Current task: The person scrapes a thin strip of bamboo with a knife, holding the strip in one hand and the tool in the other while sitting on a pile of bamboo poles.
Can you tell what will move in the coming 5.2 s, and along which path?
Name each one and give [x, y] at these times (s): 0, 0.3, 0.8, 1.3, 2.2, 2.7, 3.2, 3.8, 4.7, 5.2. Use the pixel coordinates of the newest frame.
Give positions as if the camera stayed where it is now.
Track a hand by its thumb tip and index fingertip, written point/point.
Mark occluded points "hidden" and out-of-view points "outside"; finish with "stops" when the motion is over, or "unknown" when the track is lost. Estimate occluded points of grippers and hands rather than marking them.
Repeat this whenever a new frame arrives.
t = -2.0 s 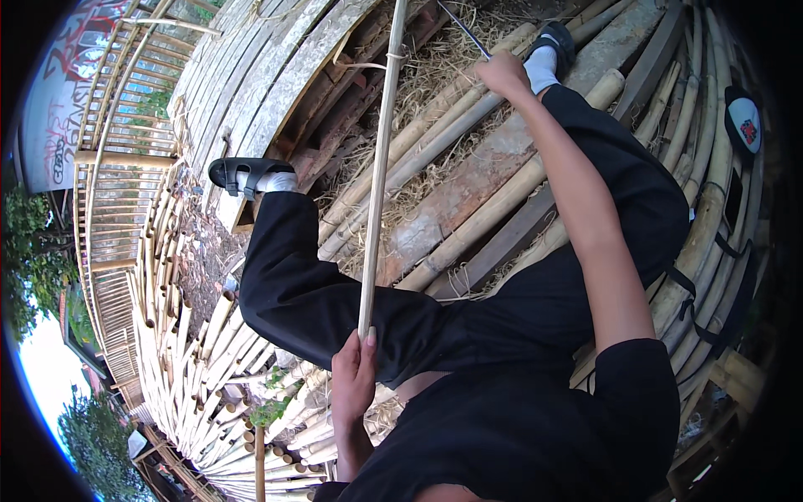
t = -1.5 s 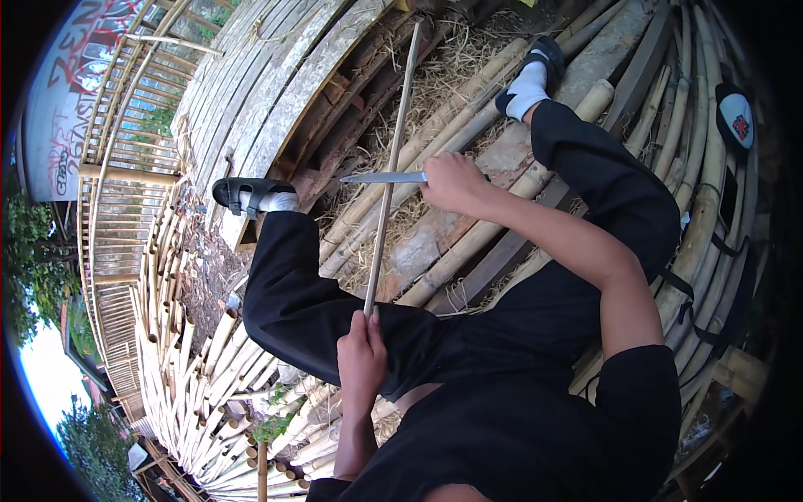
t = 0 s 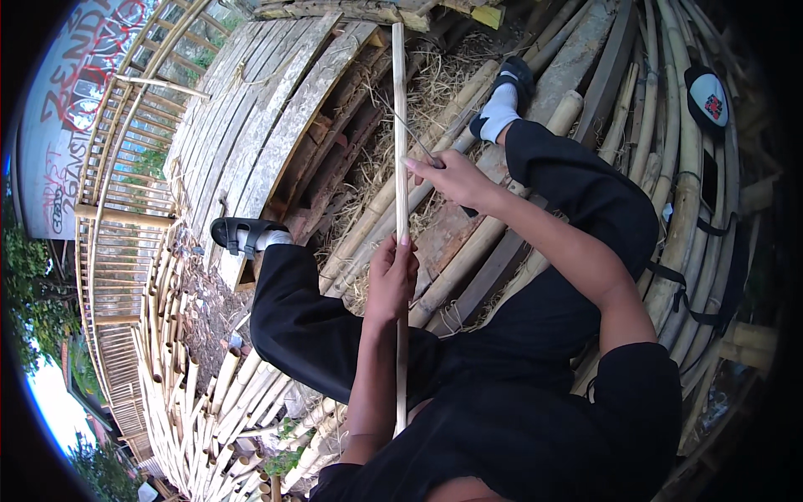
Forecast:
thin bamboo strip: [401, 228] [395, 238] [398, 247] [403, 255] [391, 251] [381, 254] [391, 255] [400, 257] [390, 279] [377, 281]
knife with black handle: [424, 149] [424, 196] [415, 220] [416, 221] [404, 181] [419, 161] [408, 220] [411, 215] [398, 246] [402, 230]
left hand: [406, 238]/[413, 248] [398, 237]/[405, 247] [410, 236]/[412, 247] [413, 240]/[413, 253] [408, 252]/[399, 258] [380, 260]/[392, 274] [392, 255]/[404, 269] [402, 257]/[409, 273] [390, 292]/[398, 309] [377, 297]/[387, 313]
right hand: [410, 164]/[430, 188] [433, 203]/[449, 210] [434, 227]/[443, 225] [432, 230]/[443, 227] [430, 176]/[438, 172] [429, 176]/[442, 178] [424, 226]/[436, 225] [431, 219]/[435, 215] [420, 243]/[425, 236] [423, 226]/[435, 227]

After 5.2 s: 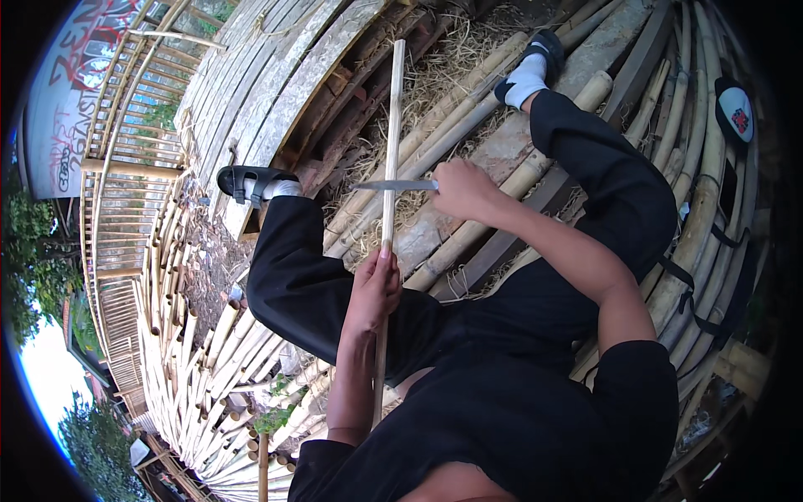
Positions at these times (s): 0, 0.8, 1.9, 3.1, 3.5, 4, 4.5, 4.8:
thin bamboo strip: [388, 233] [365, 239] [395, 238] [372, 227] [388, 201] [435, 196] [441, 175] [446, 177]
knife with black handle: [418, 184] [402, 176] [440, 120] [448, 100] [459, 13] [457, 39] [448, 48] [453, 68]
left hand: [386, 250]/[395, 268] [365, 248]/[374, 264] [391, 251]/[397, 267] [371, 242]/[383, 256] [387, 220]/[399, 236] [417, 254]/[429, 280] [434, 192]/[440, 200] [448, 153]/[460, 161]
right hand: [440, 183]/[452, 186] [425, 184]/[434, 180] [450, 151]/[457, 148] [449, 116]/[468, 123] [446, 26]/[464, 51] [444, 57]/[468, 70] [436, 68]/[459, 86] [442, 83]/[462, 102]

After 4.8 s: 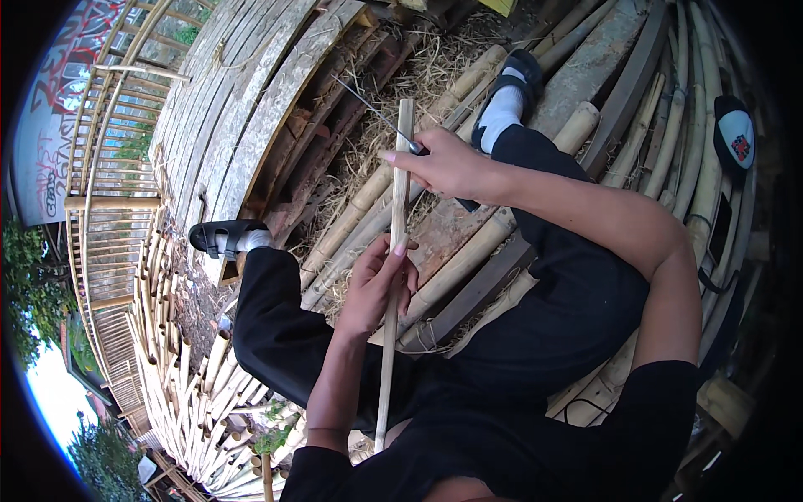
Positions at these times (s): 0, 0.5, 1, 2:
thin bamboo strip: [395, 270] [395, 277] [397, 287] [367, 328]
knife with black handle: [401, 136] [413, 153] [413, 150] [336, 202]
left hand: [397, 243]/[412, 245] [392, 241]/[404, 232] [404, 273]/[394, 268] [357, 276]/[371, 269]
right hand: [389, 158]/[413, 175] [401, 180]/[420, 194] [406, 184]/[427, 189] [341, 229]/[369, 220]

